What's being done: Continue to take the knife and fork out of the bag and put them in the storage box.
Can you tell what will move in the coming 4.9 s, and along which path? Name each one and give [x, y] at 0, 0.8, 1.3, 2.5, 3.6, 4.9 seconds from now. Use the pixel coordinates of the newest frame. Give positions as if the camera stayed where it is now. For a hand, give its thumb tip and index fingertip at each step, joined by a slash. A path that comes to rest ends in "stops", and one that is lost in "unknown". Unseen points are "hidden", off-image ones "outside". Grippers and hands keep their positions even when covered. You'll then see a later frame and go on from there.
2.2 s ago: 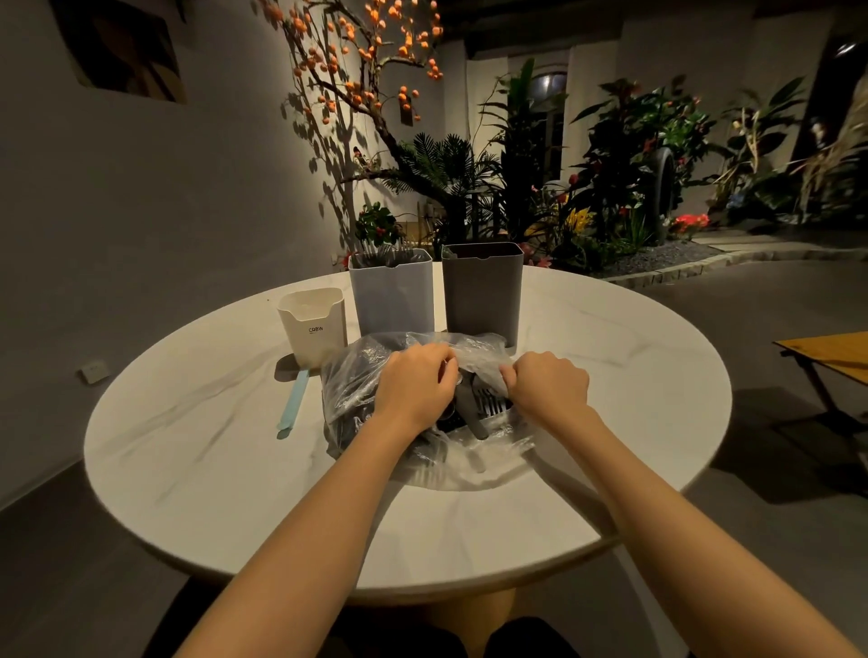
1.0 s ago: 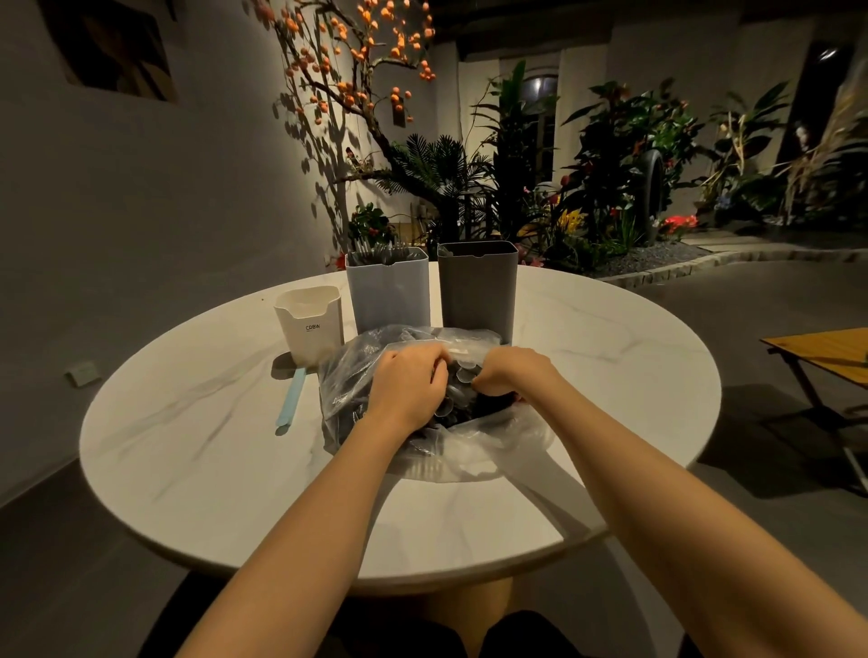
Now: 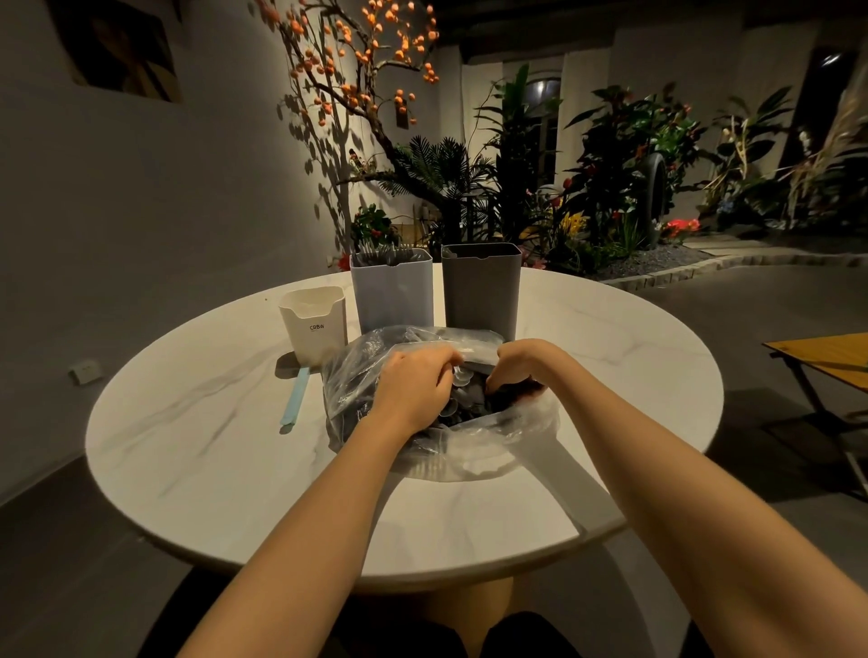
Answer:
bunch of dark plastic knives: hidden hidden hidden [514, 363] [547, 383] [541, 374]
bunch of dark plastic forks: hidden hidden hidden [514, 363] [547, 383] [532, 372]
left hand: [448, 361]/[461, 354] [460, 373]/[472, 372] [468, 380]/[458, 381] [470, 346]/[478, 336] [463, 335]/[464, 325] [461, 378]/[464, 346]
right hand: [487, 389]/[503, 392] [478, 372]/[492, 371] [487, 373]/[490, 376] [505, 371]/[517, 376] [553, 406]/[541, 397] [534, 388]/[523, 389]

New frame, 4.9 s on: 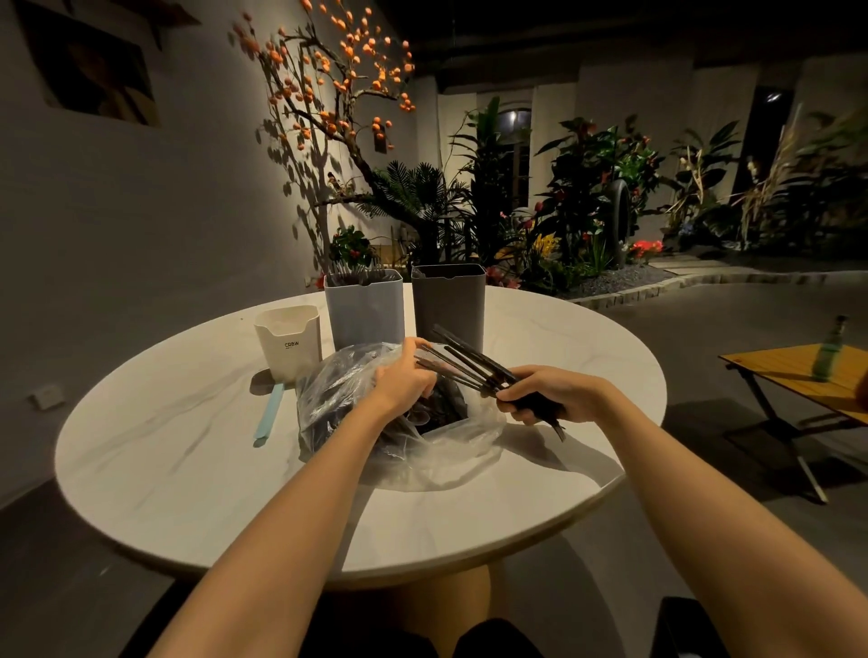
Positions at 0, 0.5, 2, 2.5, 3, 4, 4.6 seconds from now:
bunch of dark plastic knives: [502, 384] [489, 363] [470, 346] [473, 359] [473, 357] [478, 357] [467, 353]
bunch of dark plastic forks: [494, 383] [482, 362] [457, 337] [452, 344] [453, 346] [468, 352] [457, 349]
left hand: [429, 389]/[432, 360] [448, 344]/[451, 362] [446, 323]/[449, 332] [424, 303]/[435, 308] [415, 309]/[430, 314] [441, 318]/[435, 318] [440, 320]/[426, 323]
right hand: [496, 397]/[486, 399] [479, 375]/[473, 377] [451, 344]/[450, 355] [447, 358]/[444, 368] [453, 359]/[468, 371] [461, 366]/[459, 364] [449, 365]/[452, 356]

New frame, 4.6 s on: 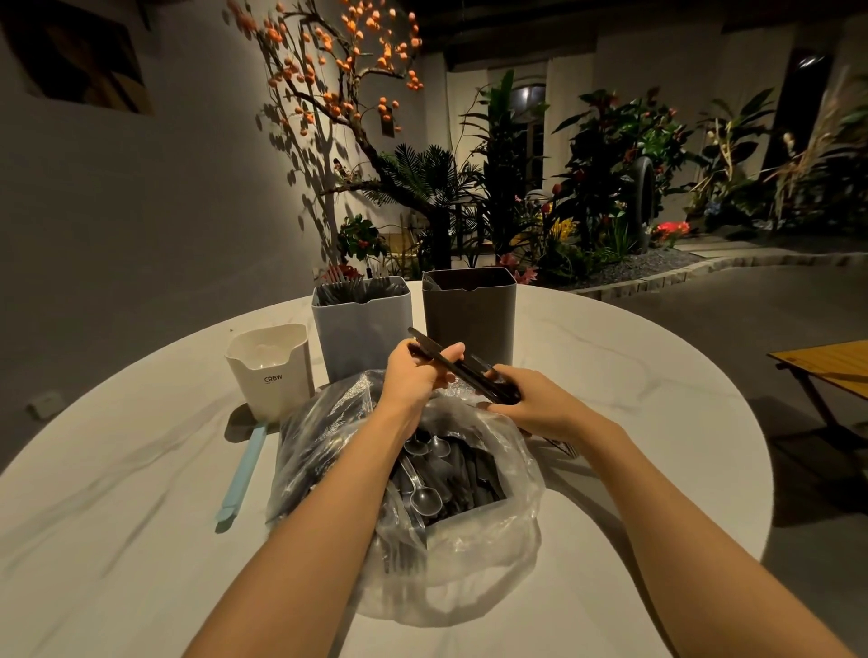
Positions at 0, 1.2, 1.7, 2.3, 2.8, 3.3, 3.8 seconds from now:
bunch of dark plastic knives: [496, 388] [512, 387] [515, 388] [509, 398] [505, 382] stops
bunch of dark plastic forks: [483, 383] [494, 381] [493, 381] [473, 384] [461, 380] [452, 379] [445, 381]
left hand: [460, 345]/[442, 348] [442, 350]/[441, 344] [430, 335]/[427, 323] [477, 382]/[468, 376] [460, 373]/[450, 375] [453, 376]/[435, 374] [448, 374]/[436, 388]
right hand: [473, 404]/[476, 392] [495, 377]/[496, 393] [494, 383]/[498, 395] [481, 419]/[489, 405] [488, 403]/[492, 397] [499, 406]/[503, 400] [495, 403]/[499, 393]

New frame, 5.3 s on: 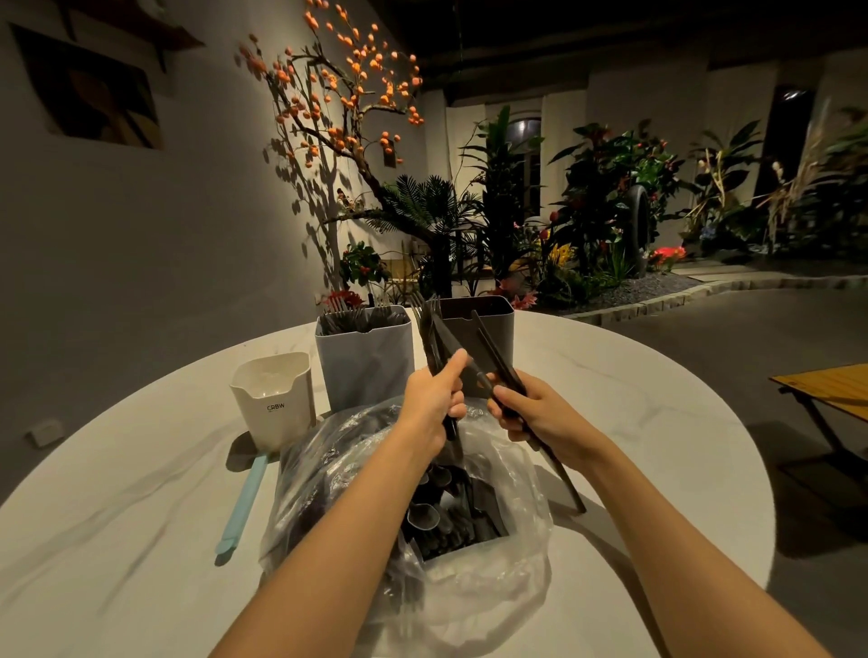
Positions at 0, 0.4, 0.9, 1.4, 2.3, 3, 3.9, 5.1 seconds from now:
bunch of dark plastic knives: [523, 411] [534, 413] [522, 427] [535, 405] [544, 395] [500, 391] [516, 393] [519, 392]
bunch of dark plastic forks: [441, 377] [429, 383] [432, 380] [393, 373] [423, 389] [455, 387] [472, 386] [485, 392]
left hand: [464, 356]/[473, 369] [431, 363]/[443, 372] [460, 355]/[461, 372] [410, 346]/[418, 364] [422, 352]/[439, 375] [461, 368]/[485, 369] [489, 372]/[490, 394] [490, 380]/[481, 350]
right hand: [491, 387]/[478, 388] [496, 380]/[483, 401] [482, 392]/[470, 423] [506, 362]/[496, 380] [563, 361]/[538, 374] [473, 372]/[462, 374] [484, 371]/[485, 393] [478, 371]/[484, 373]

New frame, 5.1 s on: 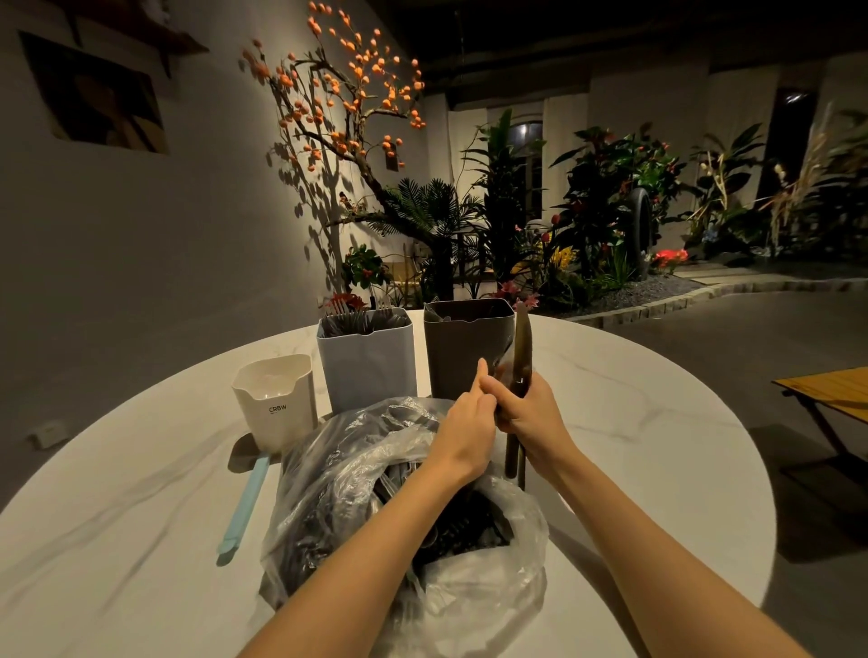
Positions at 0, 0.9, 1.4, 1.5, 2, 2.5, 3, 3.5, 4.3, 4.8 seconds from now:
bunch of dark plastic knives: [519, 393] [533, 398] [563, 373] [560, 370] [537, 389] [537, 388] [519, 328] [501, 268] [470, 286] hidden
bunch of dark plastic forks: [486, 393] [464, 375] [485, 379] [489, 377] [493, 381] [484, 380] [442, 338] [411, 288] [410, 279] [387, 280]
left hand: [491, 382]/[481, 352] [462, 374]/[483, 378] [482, 364]/[505, 365] [488, 361]/[502, 367] [500, 369]/[514, 366] [494, 364]/[503, 379] [448, 317]/[472, 331] [409, 274]/[437, 288] [412, 260]/[422, 275] [389, 262]/[396, 273]
right hand: [478, 373]/[485, 375] [529, 359]/[515, 368] [554, 340]/[548, 343] [546, 339]/[539, 337] [504, 361]/[502, 368] [512, 358]/[509, 386] [510, 301]/[493, 332] [496, 229]/[476, 260] [447, 286]/[458, 309] [429, 289]/[433, 291]

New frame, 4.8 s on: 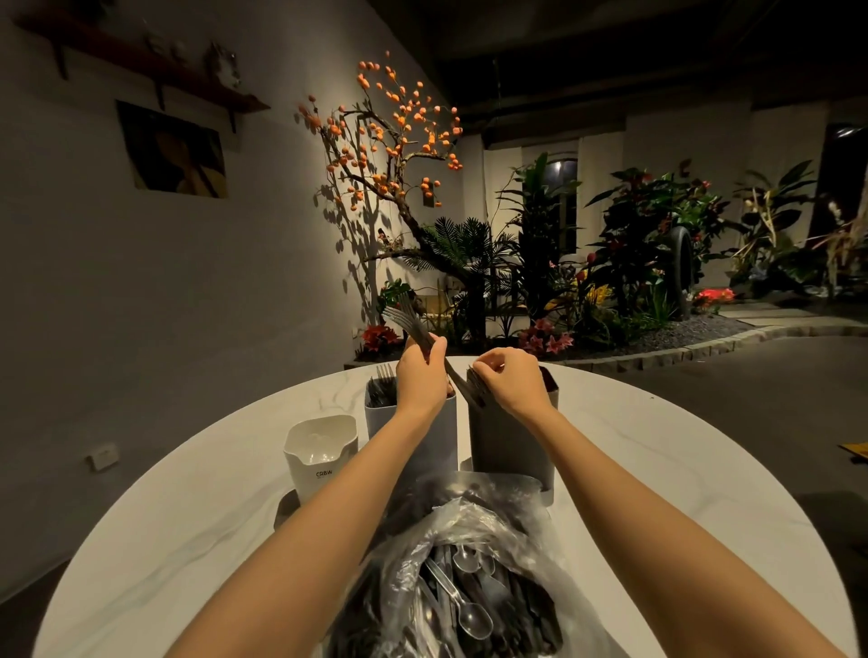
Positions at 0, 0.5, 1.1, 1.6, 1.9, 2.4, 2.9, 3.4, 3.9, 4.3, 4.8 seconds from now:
bunch of dark plastic forks: [434, 353] [386, 357] [394, 351] [408, 367] [412, 376] hidden hidden hidden hidden [413, 409] [413, 409]
left hand: [437, 336]/[443, 346] [385, 333]/[390, 342] [400, 338]/[411, 361] [415, 360]/[408, 373] [438, 364]/[427, 341] [425, 367]/[419, 352] [405, 374]/[413, 365] [412, 376]/[416, 375] [442, 386]/[444, 398] [450, 427]/[453, 441] [458, 510]/[458, 519]
right hand: [474, 360]/[477, 360] [452, 346]/[441, 366] [455, 350]/[445, 368] [454, 356]/[444, 369] [452, 356]/[445, 366] [449, 360]/[442, 370] [451, 365]/[444, 371] [445, 357]/[440, 369] [451, 377]/[448, 394] [464, 419]/[458, 438] [488, 522]/[487, 541]

